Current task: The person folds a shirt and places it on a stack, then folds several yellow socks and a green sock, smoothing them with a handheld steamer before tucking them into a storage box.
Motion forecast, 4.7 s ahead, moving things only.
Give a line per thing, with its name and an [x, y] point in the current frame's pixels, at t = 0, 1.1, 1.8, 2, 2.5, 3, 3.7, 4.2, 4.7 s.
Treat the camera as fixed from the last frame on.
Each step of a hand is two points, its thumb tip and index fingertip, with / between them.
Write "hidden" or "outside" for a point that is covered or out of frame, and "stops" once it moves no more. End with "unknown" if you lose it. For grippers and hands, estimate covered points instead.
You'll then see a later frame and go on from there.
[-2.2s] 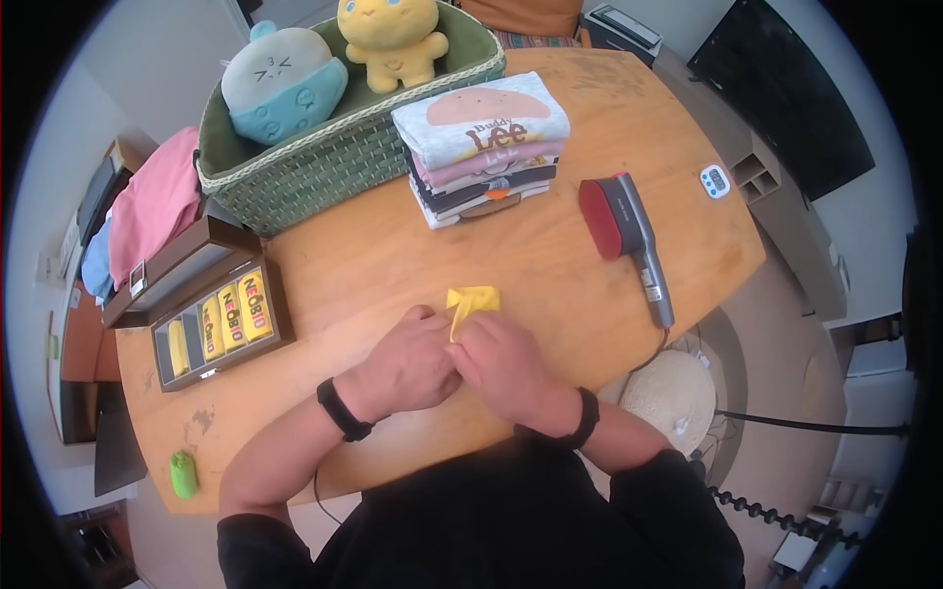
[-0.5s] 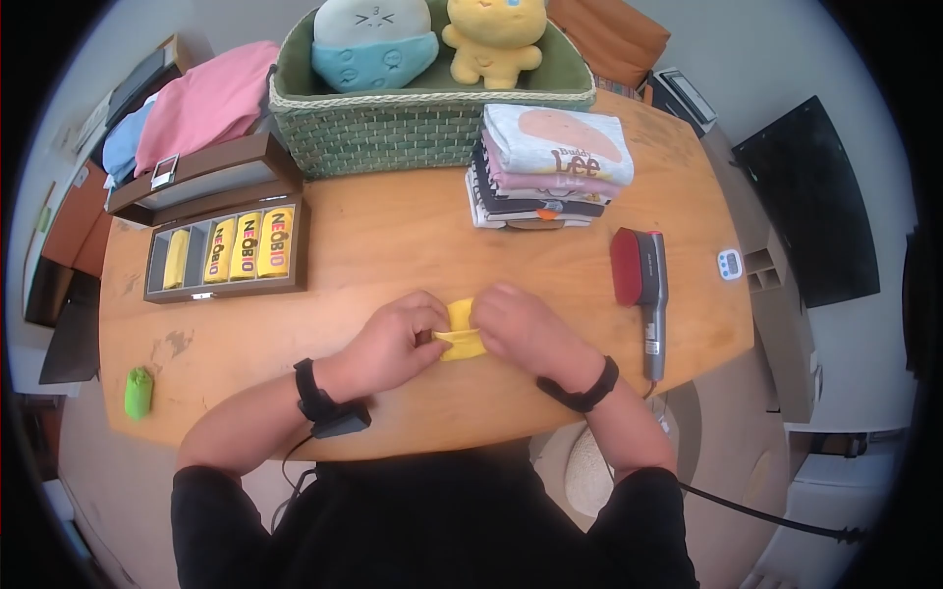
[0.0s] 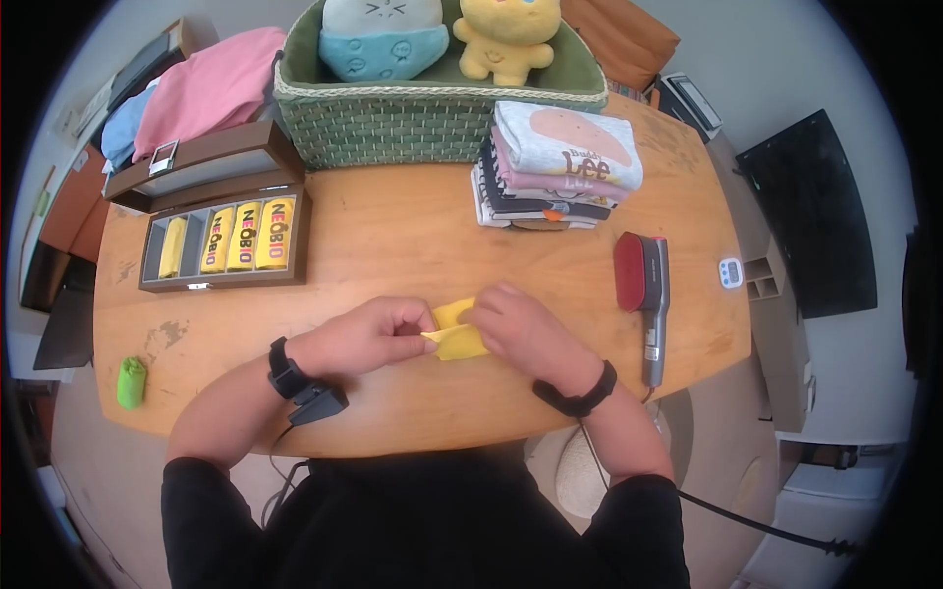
yellow sock with logo: [457, 330] [460, 323] [457, 327] [457, 328] [472, 330] [471, 338] [474, 351] [463, 353] [444, 354]
left hand: [430, 344]/[428, 348] [438, 290]/[431, 292] [417, 310]/[410, 316] [441, 328]/[426, 333] [458, 345]/[461, 323] [446, 345]/[457, 332] [452, 368]/[463, 354] [456, 358]/[478, 314] [431, 335]/[434, 324]
right hand: [485, 331]/[467, 320] [483, 329]/[477, 318] [476, 330]/[473, 317] [474, 327]/[473, 314] [480, 324]/[476, 315] [493, 325]/[486, 327] [491, 314]/[485, 324] [481, 328]/[482, 324] [476, 335]/[473, 330]

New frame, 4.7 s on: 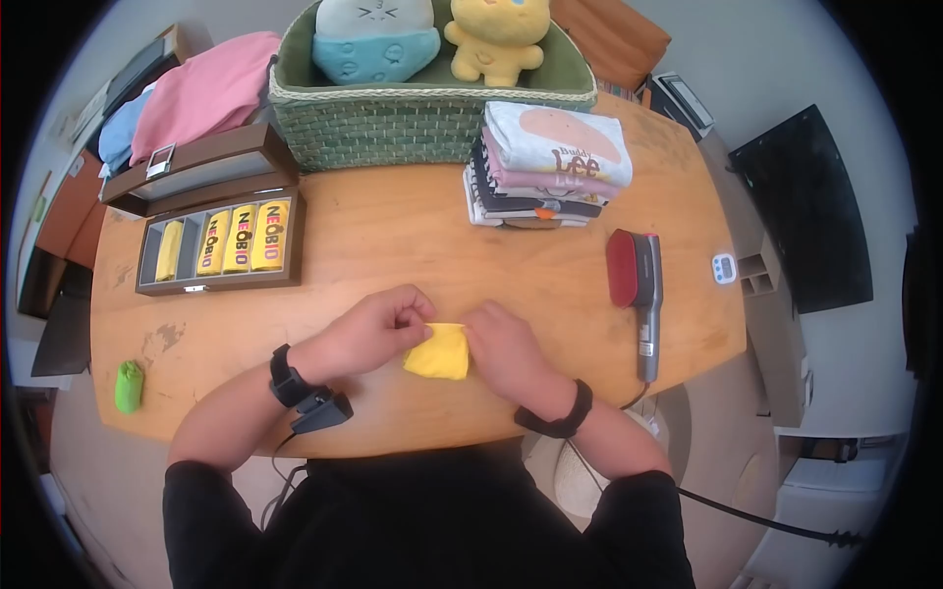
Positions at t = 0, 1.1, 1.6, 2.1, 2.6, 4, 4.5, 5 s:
yellow sock with logo: [439, 352] [445, 352] [463, 345] [458, 336] [460, 340] [461, 326] [461, 331] [470, 325]
left hand: [425, 333]/[428, 322] [423, 345]/[422, 333] [445, 358]/[451, 348] [445, 333]/[438, 334] [449, 321]/[436, 322] [428, 390]/[435, 369] [433, 387]/[454, 344] [454, 381]/[449, 365]
right hand: [470, 333]/[467, 328] [466, 364]/[478, 350] [473, 327]/[477, 315] [456, 346]/[472, 340] [460, 349]/[470, 342] [430, 352]/[437, 351] [463, 331]/[467, 331] [444, 354]/[447, 347]

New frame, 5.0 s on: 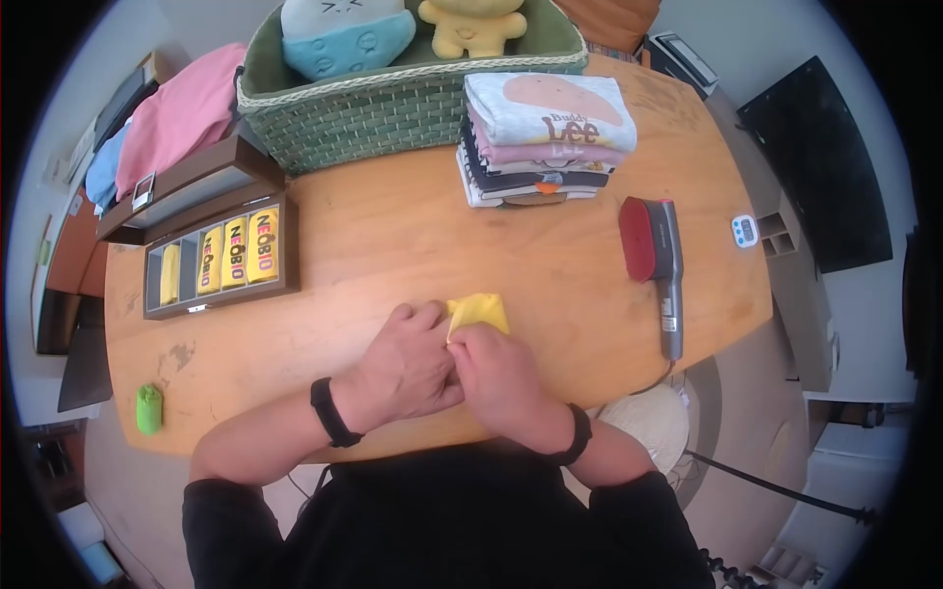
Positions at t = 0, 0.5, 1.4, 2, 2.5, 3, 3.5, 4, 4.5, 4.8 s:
yellow sock with logo: [476, 315] [468, 317] [463, 317] [468, 320] [464, 324] [469, 333] [475, 333] [473, 331] [470, 332] [445, 304]
left hand: [464, 376]/[458, 359] [456, 386]/[455, 346] [444, 380]/[448, 358] [425, 339]/[436, 334] [435, 335]/[424, 338] [464, 299]/[442, 303] [454, 344]/[457, 337] [442, 371]/[448, 367] [454, 373]/[457, 347] [445, 319]/[439, 296]
right hand: [450, 349]/[452, 341] [467, 325]/[467, 323] [458, 350]/[463, 342] [448, 367]/[446, 348] [464, 374]/[467, 350] [464, 355]/[483, 306] [492, 348]/[487, 304] [497, 349]/[485, 303] [486, 353]/[470, 315] [471, 317]/[468, 285]

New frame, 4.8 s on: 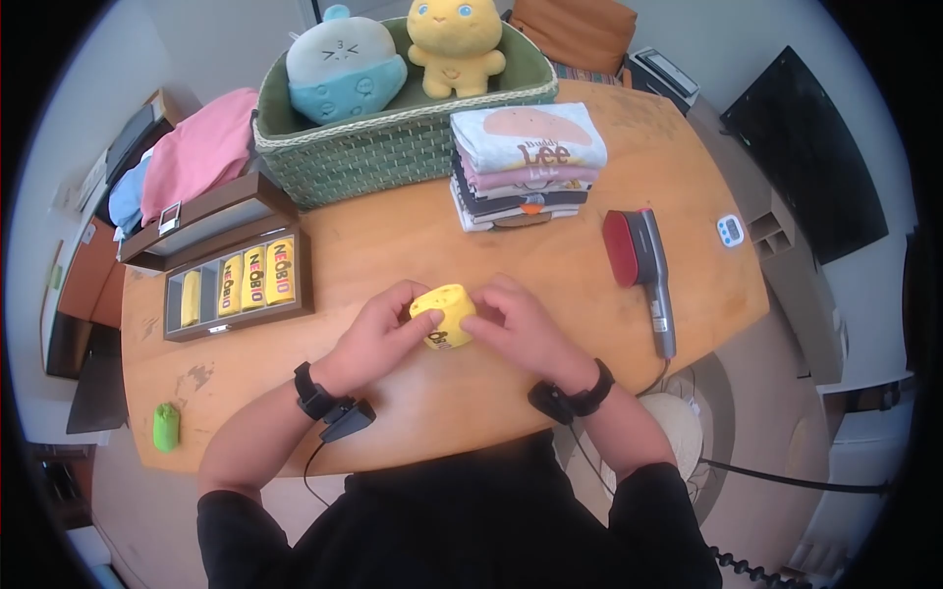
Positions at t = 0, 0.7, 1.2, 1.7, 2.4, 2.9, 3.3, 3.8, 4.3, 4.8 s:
yellow sock with logo: [445, 317] [435, 313] [418, 327] [374, 331] [258, 341] [213, 326] [194, 294] stops
left hand: [446, 327]/[439, 309] [427, 338]/[434, 288] [412, 349]/[413, 309] [371, 348]/[368, 323] [248, 331]/[259, 315] [222, 345]/[217, 327] [195, 321]/[180, 309] [214, 327]/[196, 307] [214, 331]/[196, 309] [217, 322]/[196, 299]
right hand: [470, 328]/[465, 300] [451, 331]/[446, 295] [432, 342]/[421, 302] [389, 346]/[381, 324] [268, 320]/[258, 284] [218, 324]/[207, 310] [193, 279]/[186, 271] [199, 282]/[200, 276] [198, 284]/[206, 271] [212, 279]/[215, 276]

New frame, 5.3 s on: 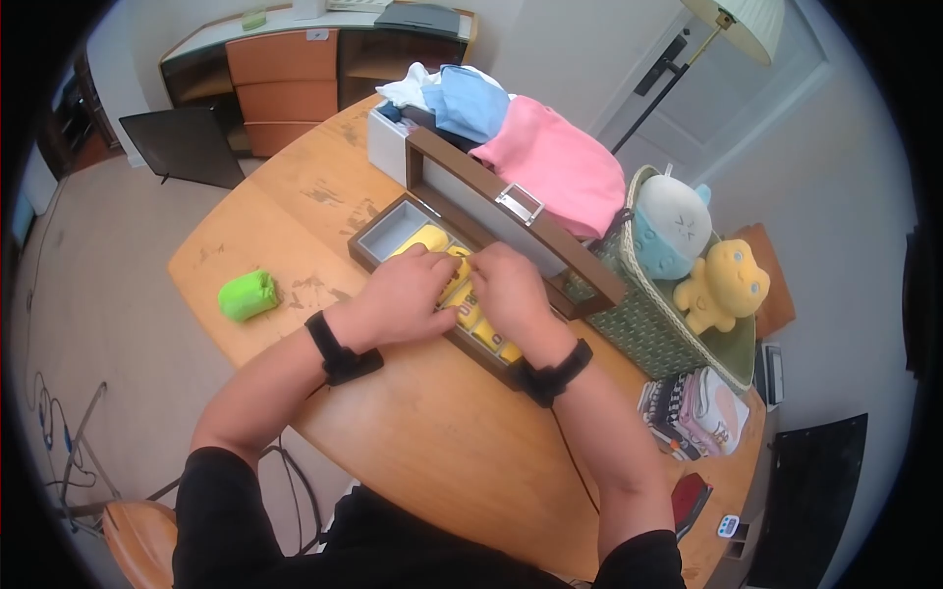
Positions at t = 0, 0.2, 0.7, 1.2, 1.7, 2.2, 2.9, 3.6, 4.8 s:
yellow sock with logo: [457, 261] [458, 259] [448, 264] [440, 269] [436, 269] [460, 265] [455, 272] stops
left hand: [452, 308]/[453, 265] [453, 307]/[455, 266] [447, 337]/[444, 281] [443, 341]/[445, 283] [441, 343]/[445, 288] [457, 329]/[465, 280] [464, 327]/[470, 268] [453, 307]/[452, 248] [491, 367]/[507, 300]
right hand: [477, 271]/[474, 267] [474, 280]/[468, 266] [473, 291]/[465, 267] [465, 291]/[458, 283] [461, 290]/[455, 275] [508, 345]/[491, 318] [508, 390]/[506, 353] [518, 393]/[526, 347] [483, 387]/[505, 318]

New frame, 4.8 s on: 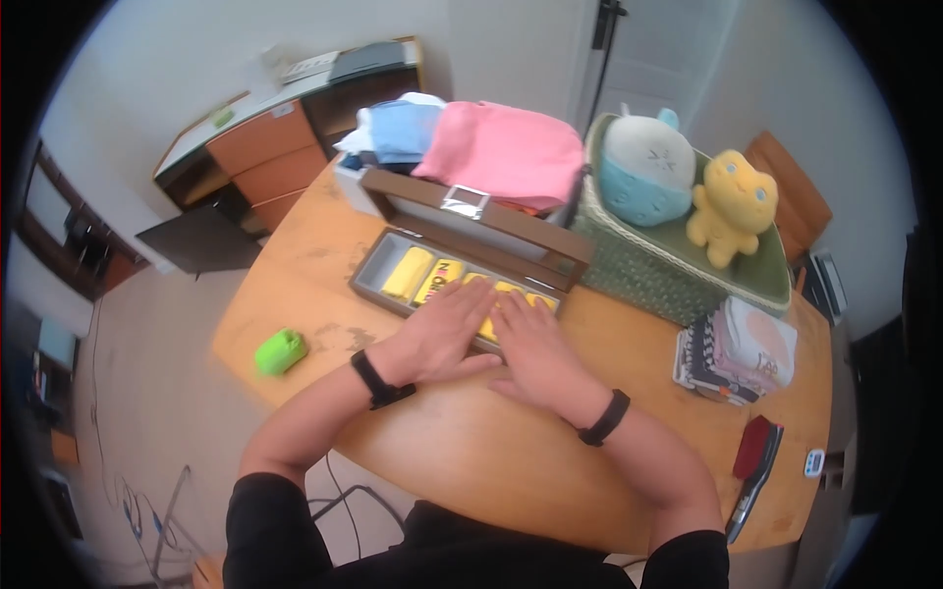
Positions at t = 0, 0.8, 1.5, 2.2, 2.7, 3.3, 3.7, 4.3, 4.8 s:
green sock: [280, 352] [280, 352] [280, 352] [357, 372] [610, 431] [618, 446] [616, 434] [636, 433] [631, 429]
left hand: [494, 358]/[491, 291] [476, 324]/[462, 275] [457, 349]/[456, 310] [364, 385]/[347, 346] [593, 442]/[637, 403] [614, 450]/[632, 432] [598, 445]/[604, 434] [600, 455]/[613, 436] [597, 448]/[608, 432]
right hand: [495, 378]/[494, 309] [522, 366]/[505, 331] [523, 373]/[506, 340] [558, 447]/[544, 423] [619, 441]/[613, 417] [624, 441]/[628, 431] [629, 441]/[635, 433] [650, 438]/[674, 416] [623, 453]/[633, 446]

